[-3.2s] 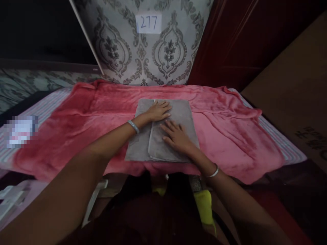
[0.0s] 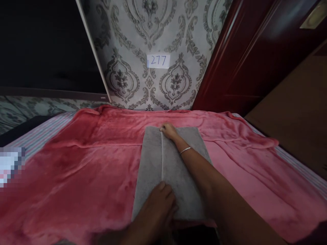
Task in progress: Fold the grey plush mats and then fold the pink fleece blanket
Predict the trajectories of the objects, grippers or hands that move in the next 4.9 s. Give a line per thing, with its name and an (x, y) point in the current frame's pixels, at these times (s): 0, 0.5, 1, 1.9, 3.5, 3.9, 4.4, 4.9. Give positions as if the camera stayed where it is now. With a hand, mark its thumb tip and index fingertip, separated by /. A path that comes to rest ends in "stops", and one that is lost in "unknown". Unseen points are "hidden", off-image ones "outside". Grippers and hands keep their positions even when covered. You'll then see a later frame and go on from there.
folded grey plush mat: (173, 170) (173, 168) (182, 177) (182, 177) (182, 177) (186, 183) (181, 176) (183, 187)
left hand: (175, 206)/(175, 209) (174, 204)/(174, 208) (173, 208)/(179, 187) (172, 210)/(180, 189) (177, 214)/(179, 202) (172, 211)/(174, 200) (167, 206)/(173, 196) (165, 222)/(175, 212)
right hand: (161, 129)/(160, 130) (161, 128)/(159, 127) (160, 152)/(160, 140) (226, 212)/(224, 191) (185, 207)/(176, 191) (184, 204)/(172, 193) (182, 202)/(169, 189) (184, 215)/(170, 203)

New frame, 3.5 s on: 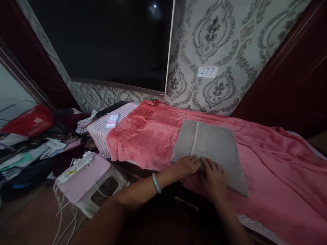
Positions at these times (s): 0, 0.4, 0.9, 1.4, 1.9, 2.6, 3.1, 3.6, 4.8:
folded grey plush mat: (211, 151) (210, 151) (207, 146) (208, 151) (214, 163) (235, 192) (294, 208) (221, 134) (203, 142)
left hand: (198, 168)/(201, 165) (195, 165)/(198, 161) (192, 163)/(197, 160) (189, 168)/(197, 167) (188, 159)/(195, 158) (186, 162)/(204, 152) (204, 186)/(224, 169) (192, 144)/(199, 147) unknown
right hand: (205, 170)/(200, 159) (205, 168)/(196, 160) (203, 165)/(195, 156) (203, 172)/(194, 162) (222, 192)/(204, 174) (306, 232)/(275, 202) outside (234, 87)/(231, 85) (236, 168)/(236, 161)

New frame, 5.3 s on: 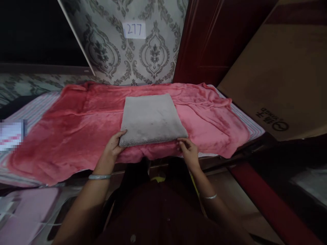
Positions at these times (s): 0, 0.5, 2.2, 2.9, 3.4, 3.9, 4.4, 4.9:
right hand: (180, 141)/(177, 140) (174, 142)/(175, 140) (159, 132)/(160, 127) (158, 133)/(160, 128) (159, 134)/(161, 130) (162, 132)/(161, 129) (159, 133)/(161, 128) (158, 134)/(158, 129)

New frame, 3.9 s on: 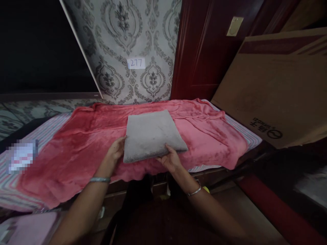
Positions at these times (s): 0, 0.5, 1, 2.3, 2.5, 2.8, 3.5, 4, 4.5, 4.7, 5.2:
folded grey plush mat: (152, 135) (152, 128) (153, 132) stops
left hand: (127, 138)/(130, 134) (133, 123)/(134, 117) (133, 133)/(134, 131) (132, 140)/(130, 139) (132, 140)/(130, 138) (140, 138)/(136, 127) (157, 149)/(156, 138) (155, 147)/(155, 138) (161, 131)/(164, 126) (159, 125)/(160, 119) (157, 121)/(155, 116)
right hand: (164, 144)/(163, 142) (161, 146)/(162, 141) (160, 146)/(160, 143) (176, 151)/(177, 154) (180, 152)/(180, 153) (174, 140)/(172, 138) (159, 147)/(157, 138) (162, 143)/(159, 136) (162, 148)/(157, 139) stops

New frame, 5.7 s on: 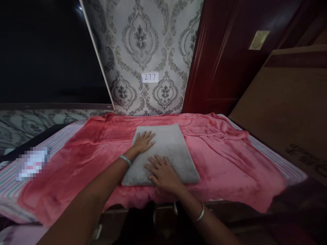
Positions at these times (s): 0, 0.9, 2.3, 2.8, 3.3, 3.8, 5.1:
left hand: (154, 142)/(154, 135) (186, 148)/(188, 143) (171, 146)/(174, 139) (164, 131)/(164, 129) (156, 142)/(158, 139) (149, 142)/(149, 134) (147, 170)/(146, 158)
right hand: (148, 178)/(143, 167) (172, 172)/(167, 161) (164, 168)/(160, 157) (165, 168)/(160, 157) (158, 167)/(154, 159) (140, 180)/(135, 168) (173, 172)/(171, 160)

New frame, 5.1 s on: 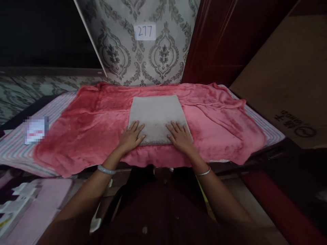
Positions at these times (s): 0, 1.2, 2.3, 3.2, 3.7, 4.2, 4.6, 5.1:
left hand: (144, 135)/(143, 125) (141, 140)/(138, 139) (152, 135)/(150, 131) (142, 145)/(146, 143) (147, 138)/(146, 128) (154, 131)/(156, 123) (166, 134)/(165, 123) (167, 133)/(165, 122)
right hand: (168, 135)/(166, 126) (189, 136)/(188, 136) (172, 132)/(173, 131) (173, 143)/(171, 149) (150, 147)/(147, 135) (160, 135)/(158, 124) (170, 132)/(170, 122) (177, 126)/(178, 118)

